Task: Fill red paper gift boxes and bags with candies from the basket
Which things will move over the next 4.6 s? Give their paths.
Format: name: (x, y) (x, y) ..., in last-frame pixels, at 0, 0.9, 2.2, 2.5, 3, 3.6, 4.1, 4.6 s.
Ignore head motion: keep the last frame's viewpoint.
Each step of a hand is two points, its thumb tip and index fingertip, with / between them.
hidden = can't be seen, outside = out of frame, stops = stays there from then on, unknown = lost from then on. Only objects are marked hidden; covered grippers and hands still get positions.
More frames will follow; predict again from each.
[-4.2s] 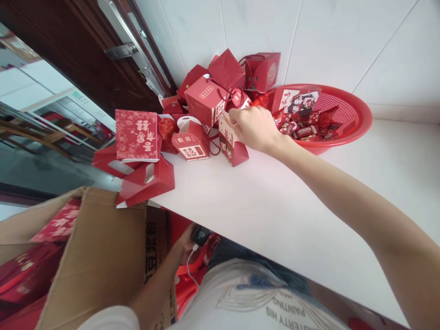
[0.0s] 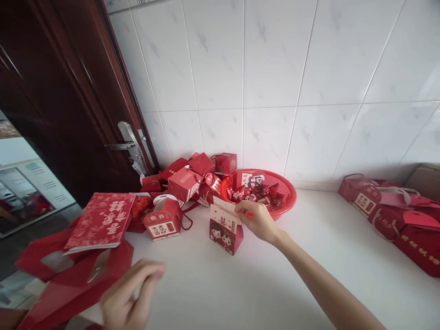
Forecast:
red and white gift box with cartoon couple: (225, 226) (231, 240) stops
handful of red-wrapped candies: hidden hidden hidden hidden hidden (261, 189) (259, 186) (271, 186)
right hand: (241, 213)/(235, 215) (269, 204)/(265, 204) (262, 216)/(258, 208) (262, 216)/(258, 209) (261, 216)/(261, 212) (263, 195)/(270, 186) (261, 193)/(264, 182) (269, 177)/(271, 179)

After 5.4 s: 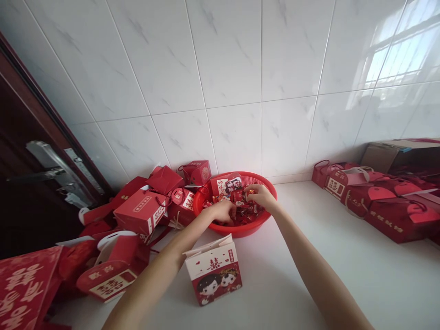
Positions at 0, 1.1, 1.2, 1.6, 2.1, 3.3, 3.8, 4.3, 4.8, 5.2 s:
left hand: (231, 225)/(233, 220) (236, 198)/(240, 196) (236, 197)/(240, 195) (238, 220)/(243, 211) (237, 223)/(239, 221) (233, 192)/(237, 192) (234, 206)/(239, 207) (241, 228)/(247, 223) (239, 226)/(244, 225) (240, 210)/(239, 213)
right hand: (248, 198)/(243, 193) (246, 196)/(244, 191) (244, 197)/(243, 193) (246, 191)/(250, 190) (247, 191)/(251, 189) (246, 191)/(247, 191) (243, 195)/(247, 198) (244, 192)/(250, 195) (246, 190)/(249, 192) (249, 185)/(251, 187)

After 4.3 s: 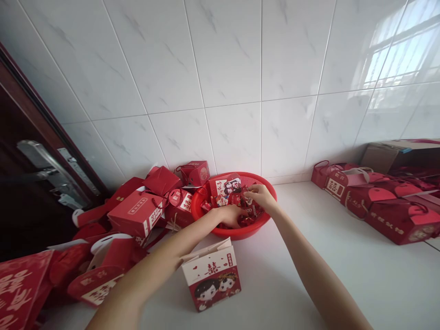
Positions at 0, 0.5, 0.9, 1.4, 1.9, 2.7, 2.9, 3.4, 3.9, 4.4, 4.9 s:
handful of red-wrapped candies: (245, 197) (246, 196) (250, 194) (248, 195) (242, 196) (244, 197) (245, 197) (237, 197) (237, 191) (243, 194) (253, 194)
left hand: (240, 230)/(247, 225) (238, 228)/(243, 226) (239, 211)/(238, 214) (235, 203)/(241, 204) (229, 188)/(237, 188) (233, 185)/(238, 185) (234, 184)/(238, 186) (236, 182)/(237, 186) (232, 176)/(237, 187) (242, 187)/(241, 193) (243, 226)/(250, 229)
right hand: (244, 193)/(249, 196) (245, 191)/(248, 193) (249, 186)/(251, 188) (249, 186)/(253, 190) (243, 192)/(249, 198) (243, 188)/(251, 191) (246, 188)/(250, 189) (228, 204)/(234, 202) (234, 193)/(235, 192) (241, 185)/(245, 186) (254, 178)/(259, 181)

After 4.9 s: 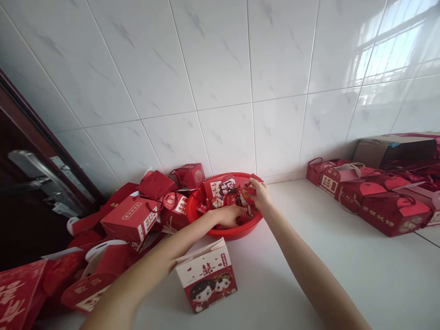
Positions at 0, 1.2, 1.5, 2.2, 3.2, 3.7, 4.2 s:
left hand: (239, 226)/(246, 229) (243, 225)/(250, 217) (241, 226)/(251, 219) (234, 196)/(237, 182) (230, 184)/(227, 178) (236, 184)/(236, 181) (238, 187)/(237, 178)
right hand: (248, 178)/(253, 181) (250, 178)/(255, 181) (250, 179)/(255, 181) (249, 179)/(253, 181) (248, 180)/(249, 181) (243, 183)/(242, 184) (242, 181)/(238, 182)

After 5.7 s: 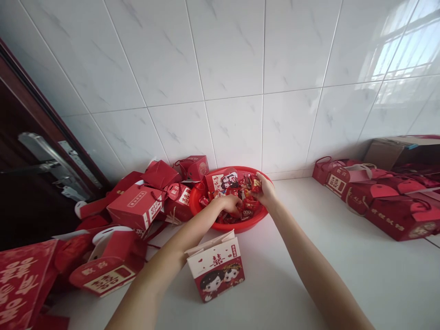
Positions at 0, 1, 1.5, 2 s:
left hand: (239, 217)/(240, 213) (240, 175)/(239, 179) (226, 172)/(226, 180) (207, 251)/(219, 246)
right hand: (254, 173)/(252, 176) (247, 179)/(247, 179) stops

